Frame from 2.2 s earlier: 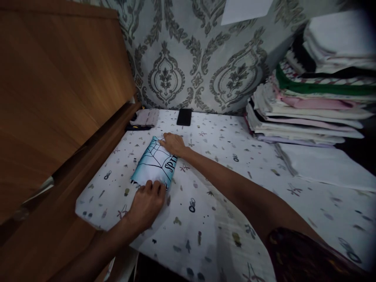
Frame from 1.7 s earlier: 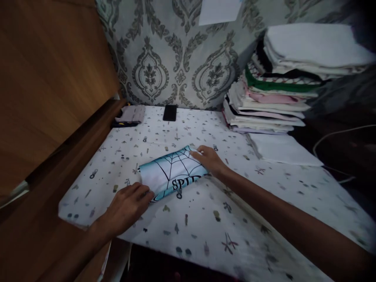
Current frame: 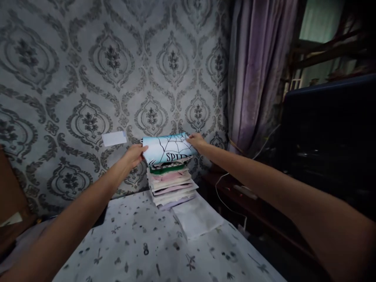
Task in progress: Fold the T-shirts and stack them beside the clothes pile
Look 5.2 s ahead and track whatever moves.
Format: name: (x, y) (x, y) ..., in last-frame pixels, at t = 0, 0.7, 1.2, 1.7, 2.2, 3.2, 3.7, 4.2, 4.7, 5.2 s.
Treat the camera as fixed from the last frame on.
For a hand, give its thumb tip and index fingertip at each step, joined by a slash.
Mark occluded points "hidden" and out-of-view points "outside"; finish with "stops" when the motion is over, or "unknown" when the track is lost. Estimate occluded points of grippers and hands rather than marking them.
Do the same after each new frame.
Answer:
light blue spider-web T-shirt: (168, 149) (196, 209) (193, 212) (192, 216) (190, 214) (188, 216) stops
grey printed T-shirt: (29, 236) (29, 236) (29, 236) (29, 236) (29, 236) (29, 236) (29, 236) (26, 234) outside outside
left hand: (150, 148)/(149, 145) (173, 201)/(174, 196) (177, 212)/(175, 210) (174, 219)/(170, 216) (167, 208)/(167, 206) (181, 243)/(175, 220) (2, 255)/(1, 253) (8, 220)/(11, 221) outside outside
right hand: (186, 142)/(189, 141) (210, 187)/(213, 188) (208, 197)/(210, 197) (206, 200)/(208, 202) (204, 198)/(206, 200) unknown

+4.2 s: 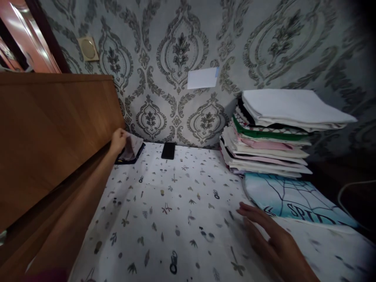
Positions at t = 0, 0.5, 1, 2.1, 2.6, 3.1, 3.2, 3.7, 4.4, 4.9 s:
grey printed T-shirt: (132, 146) (179, 201) (177, 198) (179, 209) (185, 194) (199, 150) (193, 188) (183, 214) (181, 219) (180, 227)
left hand: (129, 134)/(130, 135) outside (145, 196)/(144, 186) (141, 196)/(143, 196) (136, 170)/(131, 163) (136, 139)/(133, 135) (135, 186)/(133, 182) (107, 244)/(111, 244) outside (186, 218)/(188, 199)
right hand: (244, 222)/(236, 213) (229, 237)/(223, 225) (225, 239)/(228, 234) (239, 250)/(230, 251) (278, 183)/(284, 200) outside/(342, 206) outside/(300, 268) outside outside (200, 222)/(194, 207)

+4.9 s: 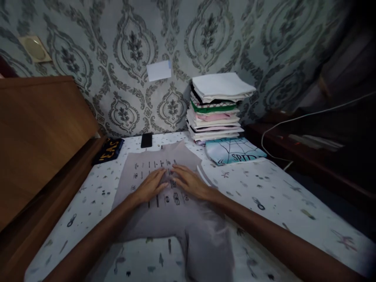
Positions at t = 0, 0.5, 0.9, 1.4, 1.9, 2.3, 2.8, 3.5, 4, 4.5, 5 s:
left hand: (166, 183)/(166, 171) (134, 153)/(133, 150) (145, 154)/(147, 151) (178, 157)/(179, 152) (151, 161)/(150, 156) (135, 154)/(136, 151) (133, 152)/(131, 155) (127, 174)/(129, 175) (126, 177)/(127, 177) (121, 177)/(124, 177) (119, 180)/(123, 179)
right hand: (174, 180)/(170, 173) (180, 142)/(182, 143) (178, 139)/(178, 139) (179, 138)/(177, 136) (183, 159)/(183, 154) (176, 139)/(178, 140) (179, 134)/(180, 134) (203, 178)/(202, 182) (197, 155)/(198, 159) (193, 160)/(200, 167) (196, 180)/(206, 182)

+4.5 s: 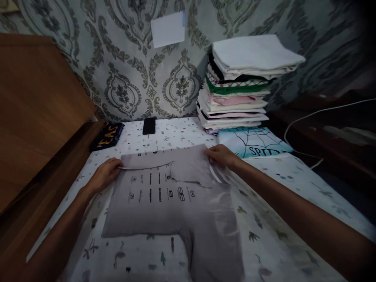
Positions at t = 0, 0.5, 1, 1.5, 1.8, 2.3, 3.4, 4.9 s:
left hand: (119, 168)/(123, 168) (117, 171)/(122, 170) (179, 184)/(188, 184) (177, 173)/(179, 171) (138, 158)/(141, 155) (125, 156)/(123, 157) (173, 174)/(175, 179) (135, 174)/(133, 162)
right hand: (203, 151)/(210, 160) (206, 177)/(217, 181) (218, 180)/(215, 176) (212, 158)/(208, 157) (205, 149)/(205, 152) (202, 158)/(207, 161) (207, 179)/(208, 163) (197, 176)/(199, 162)

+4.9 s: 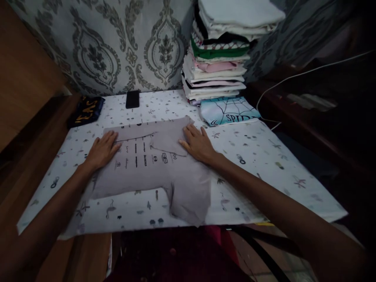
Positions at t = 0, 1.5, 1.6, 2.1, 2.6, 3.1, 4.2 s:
grey printed T-shirt: (153, 158) (155, 150) (154, 150) (152, 146) stops
left hand: (120, 145)/(117, 135) (136, 171)/(130, 168) (122, 186)/(117, 181) (107, 158)/(101, 162) (127, 147)/(126, 148) (158, 134)/(155, 133) (184, 130)/(185, 130)
right hand: (179, 141)/(182, 130) (190, 148)/(188, 143) (185, 147)/(183, 144) (190, 135)/(182, 128) (185, 131)/(182, 124) (190, 128)/(185, 121) (211, 156)/(208, 158)

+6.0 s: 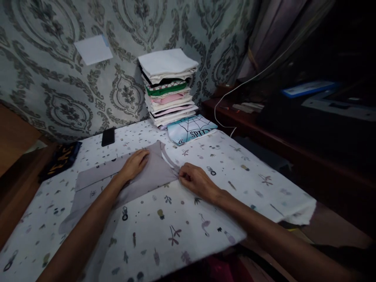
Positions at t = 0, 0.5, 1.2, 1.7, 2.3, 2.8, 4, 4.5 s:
left hand: (146, 158)/(151, 154) (82, 176)/(85, 177) (107, 180)/(109, 177) (104, 179)/(100, 180) (78, 158)/(79, 163) (90, 165)/(87, 164) (116, 157)/(121, 158) (122, 155)/(128, 154)
right hand: (183, 177)/(181, 180) (148, 151)/(145, 150) (100, 169)/(100, 170) (149, 146)/(148, 143) (152, 147)/(150, 147) (153, 146)/(151, 147) (134, 170)/(132, 166) (134, 179)/(129, 174)

